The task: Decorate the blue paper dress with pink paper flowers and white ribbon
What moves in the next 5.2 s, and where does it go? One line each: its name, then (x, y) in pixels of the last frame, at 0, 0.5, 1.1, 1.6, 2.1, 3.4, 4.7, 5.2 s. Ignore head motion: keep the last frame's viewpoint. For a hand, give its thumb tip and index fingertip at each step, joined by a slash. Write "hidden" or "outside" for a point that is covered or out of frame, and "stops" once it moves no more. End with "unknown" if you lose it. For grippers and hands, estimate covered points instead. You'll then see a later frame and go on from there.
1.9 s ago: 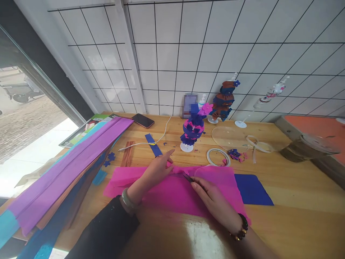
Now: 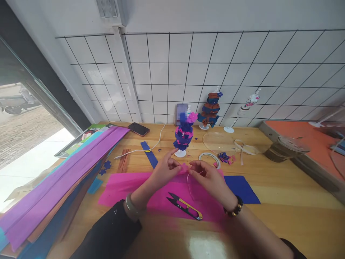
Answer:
small pink paper piece: (184, 168) (186, 156) (188, 142) (187, 142) (186, 141) (188, 140) hidden hidden
left hand: (182, 167)/(178, 149) (185, 155)/(179, 146) (184, 145)/(178, 144) (183, 146)/(178, 143) (184, 147)/(178, 143) (181, 146)/(180, 143) (180, 141)/(174, 130) (184, 140)/(189, 131)
right hand: (190, 170)/(189, 166) (190, 156)/(190, 158) (191, 142)/(191, 143) (189, 141)/(189, 141) (188, 141)/(191, 140) (191, 142)/(192, 140) stops

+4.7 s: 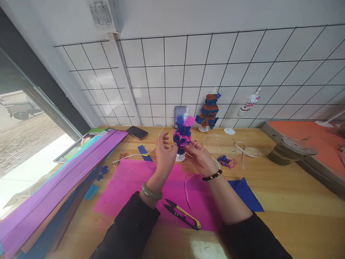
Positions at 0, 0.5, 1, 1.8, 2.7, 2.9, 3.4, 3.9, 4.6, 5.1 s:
left hand: (176, 145)/(169, 134) (180, 144)/(185, 135) (181, 142)/(184, 137) (171, 146)/(172, 133) (179, 151)/(172, 141) (180, 150)/(174, 142) (181, 151)/(171, 141) (180, 150)/(170, 141) (175, 147)/(168, 140) (173, 147)/(169, 142)
right hand: (187, 146)/(189, 143) (187, 146)/(190, 142) (187, 146)/(190, 142) (186, 146)/(191, 143) (203, 140)/(209, 137) (205, 129)/(211, 126) (184, 113)/(185, 119) stops

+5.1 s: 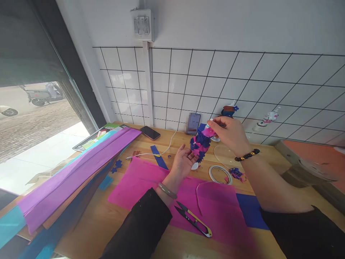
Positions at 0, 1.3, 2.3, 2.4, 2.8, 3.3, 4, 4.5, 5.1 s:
thin white ribbon strip: (197, 193) (197, 193) (197, 193) (197, 193) (197, 193) (197, 193) (197, 193) (197, 193) (211, 194)
left hand: (190, 151)/(186, 146) (188, 151)/(182, 145) (169, 139)/(172, 142) (174, 142)/(177, 145) (173, 169)/(174, 170) (175, 176)/(176, 178) (175, 171)/(177, 167) (190, 178)/(192, 179) (213, 189)/(211, 193)
right hand: (210, 122)/(210, 127) (210, 122)/(211, 125) (233, 130)/(235, 120) (231, 146)/(230, 139) (210, 189)/(204, 189) (185, 172)/(183, 174) (197, 172)/(193, 171) (200, 197)/(201, 202) (212, 197)/(209, 201)

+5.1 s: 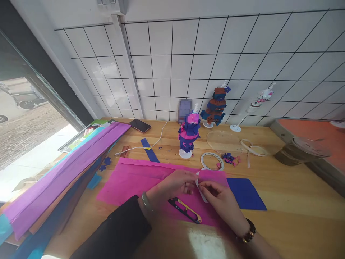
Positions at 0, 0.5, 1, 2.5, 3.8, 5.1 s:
black and yellow thread snips: (185, 209) (185, 209) (185, 209) (185, 209) (185, 209) (218, 177)
thin white ribbon strip: (198, 184) (199, 175) (197, 175) (202, 169) stops
left hand: (201, 178)/(199, 182) (204, 174)/(201, 174) (200, 167)/(197, 167) (204, 175)/(203, 178) (198, 171)/(199, 172) (201, 171)/(197, 166)
right hand: (200, 186)/(198, 189) (208, 179)/(205, 180) (208, 179)/(204, 178) (208, 176)/(205, 176) (202, 185)/(200, 183) (219, 179)/(213, 172)

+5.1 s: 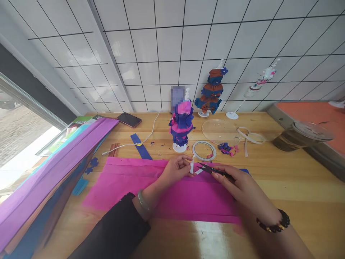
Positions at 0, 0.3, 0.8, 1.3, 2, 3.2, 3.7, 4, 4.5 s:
black and yellow thread snips: (215, 171) (209, 172) (206, 171) (206, 171) (206, 170) (217, 172) (198, 201) stops
thin white ribbon strip: (194, 170) (194, 172) (195, 173) (195, 174) (194, 174) (195, 171) (193, 179) (196, 181) (181, 164)
left hand: (196, 167)/(192, 161) (197, 169)/(194, 163) (198, 172)/(196, 163) (198, 171)/(196, 163) (197, 172)/(195, 162) (190, 170)/(191, 157) (184, 170)/(191, 164) (189, 178)/(198, 174) (192, 181)/(201, 180)
right hand: (215, 175)/(209, 167) (211, 175)/(206, 170) (209, 175)/(202, 167) (209, 174)/(203, 168) (209, 175)/(203, 167) (215, 177)/(210, 171) (200, 195)/(195, 194) (208, 180)/(204, 173) (208, 181)/(200, 177)

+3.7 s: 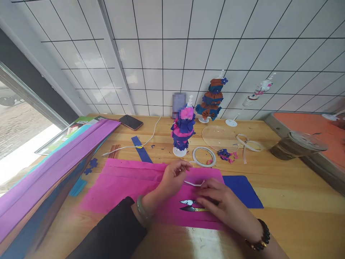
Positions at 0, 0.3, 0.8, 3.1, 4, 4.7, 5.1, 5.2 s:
thin white ribbon strip: (192, 183) (196, 185) (181, 168) (179, 168) (180, 166) (185, 184) stops
left hand: (183, 174)/(191, 168) (189, 182)/(198, 178) (192, 186)/(200, 184) (198, 190)/(203, 194) (201, 191)/(205, 195) (180, 147)/(177, 145) (181, 146)/(177, 148) (182, 146)/(178, 149)
right hand: (200, 200)/(195, 198) (207, 185)/(204, 178) (208, 185)/(200, 182) (206, 187)/(200, 182) (208, 185)/(204, 185) (206, 178)/(199, 164) (197, 164)/(192, 147) (195, 162)/(190, 145)

